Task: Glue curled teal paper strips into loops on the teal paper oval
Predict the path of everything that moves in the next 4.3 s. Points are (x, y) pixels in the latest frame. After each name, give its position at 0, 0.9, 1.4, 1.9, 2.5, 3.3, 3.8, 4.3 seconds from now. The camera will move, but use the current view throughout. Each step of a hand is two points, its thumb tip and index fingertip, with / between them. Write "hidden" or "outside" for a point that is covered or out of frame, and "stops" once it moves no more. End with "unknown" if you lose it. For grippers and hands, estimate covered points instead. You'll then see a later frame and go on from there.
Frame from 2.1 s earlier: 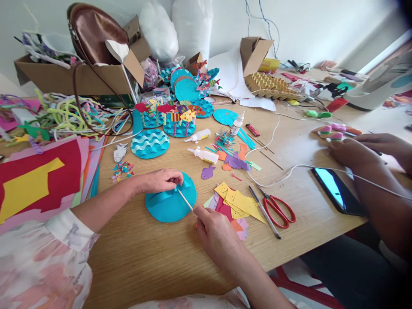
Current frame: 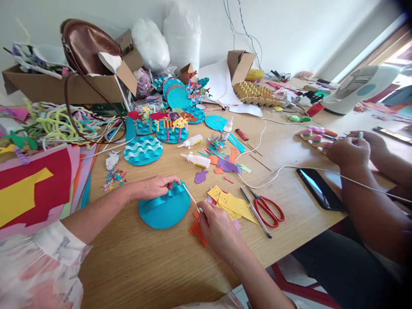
teal paper oval: (164, 205) (164, 205) (167, 202) (167, 200) (162, 200) (164, 199) (162, 195) (163, 194)
thin white stick: (191, 196) (193, 195) (191, 197) (188, 198) (184, 172) (186, 193) (179, 176) (156, 205)
curled teal paper strip: (161, 199) (161, 198) (165, 198) (164, 198) (163, 198) (167, 196) (162, 190) (164, 190)
left hand: (167, 190)/(181, 187) (163, 189)/(175, 188) (152, 188)/(163, 187) (152, 187)/(162, 181) (134, 209)/(137, 209) (142, 202)/(151, 182) (140, 208)/(144, 190) (141, 210)/(144, 196)
right hand: (203, 213)/(197, 214) (206, 214)/(198, 212) (201, 218)/(194, 215) (193, 216)/(189, 216) (192, 186)/(188, 188) (190, 209)/(188, 212) (187, 193)/(184, 194) (169, 222)/(161, 214)

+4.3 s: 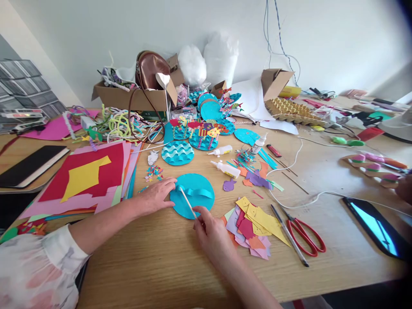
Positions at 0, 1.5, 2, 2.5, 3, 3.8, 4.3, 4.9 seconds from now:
teal paper oval: (192, 195) (192, 182) (192, 183) (192, 181) (192, 183) (191, 184) stops
thin white stick: (188, 203) (193, 192) (198, 191) (201, 186) (211, 176) (211, 175) (207, 179) (207, 180)
curled teal paper strip: (194, 191) (190, 181) (190, 181) (189, 180) stops
left hand: (172, 205)/(176, 193) (170, 205)/(183, 199) (171, 204)/(182, 200) (175, 189)/(184, 188) (185, 177)/(196, 171) (191, 177)/(197, 172) stops
right hand: (199, 220)/(192, 212) (210, 210)/(200, 203) (215, 208)/(205, 201) (220, 201)/(210, 198) (229, 191)/(220, 188) (226, 186)/(217, 184) (225, 189)/(215, 189) (221, 188)/(213, 189)

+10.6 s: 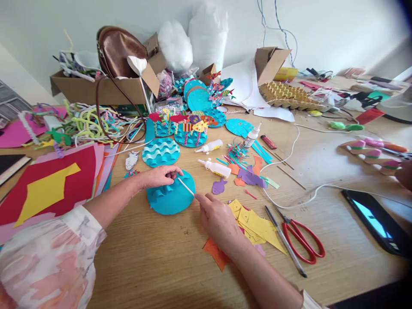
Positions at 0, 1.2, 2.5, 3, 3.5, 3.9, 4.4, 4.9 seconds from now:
thin white stick: (187, 187) (187, 187) (182, 190) (183, 189) (177, 196) stops
right hand: (203, 204)/(194, 199) (203, 204)/(194, 198) (200, 208)/(190, 203) (201, 208)/(190, 202) (196, 216)/(185, 211) stops

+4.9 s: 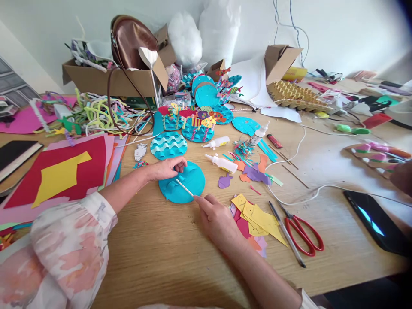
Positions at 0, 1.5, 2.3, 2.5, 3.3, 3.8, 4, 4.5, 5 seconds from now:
thin white stick: (185, 187) (184, 189) (198, 177) (196, 175) (196, 178) stops
left hand: (174, 174)/(187, 169) (175, 174)/(187, 169) (180, 174)/(189, 164) stops
right hand: (203, 208)/(191, 200) (202, 208)/(190, 201) (216, 194)/(206, 191) (212, 192)/(203, 189) (211, 194)/(203, 190) (212, 194)/(202, 189) (212, 195)/(201, 190) (212, 195)/(201, 188) (211, 195)/(202, 192)

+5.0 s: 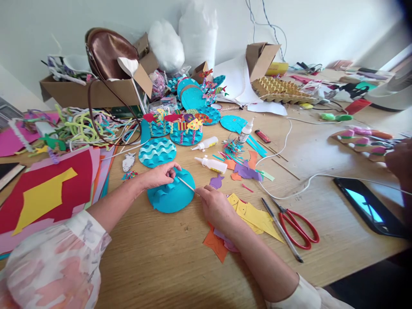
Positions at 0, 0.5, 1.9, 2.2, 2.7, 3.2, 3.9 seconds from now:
left hand: (172, 182)/(181, 172) (172, 181)/(179, 177) (169, 186)/(176, 179) (168, 188)/(176, 180) (167, 187)/(172, 181) (165, 187)/(169, 184) (165, 186)/(171, 184)

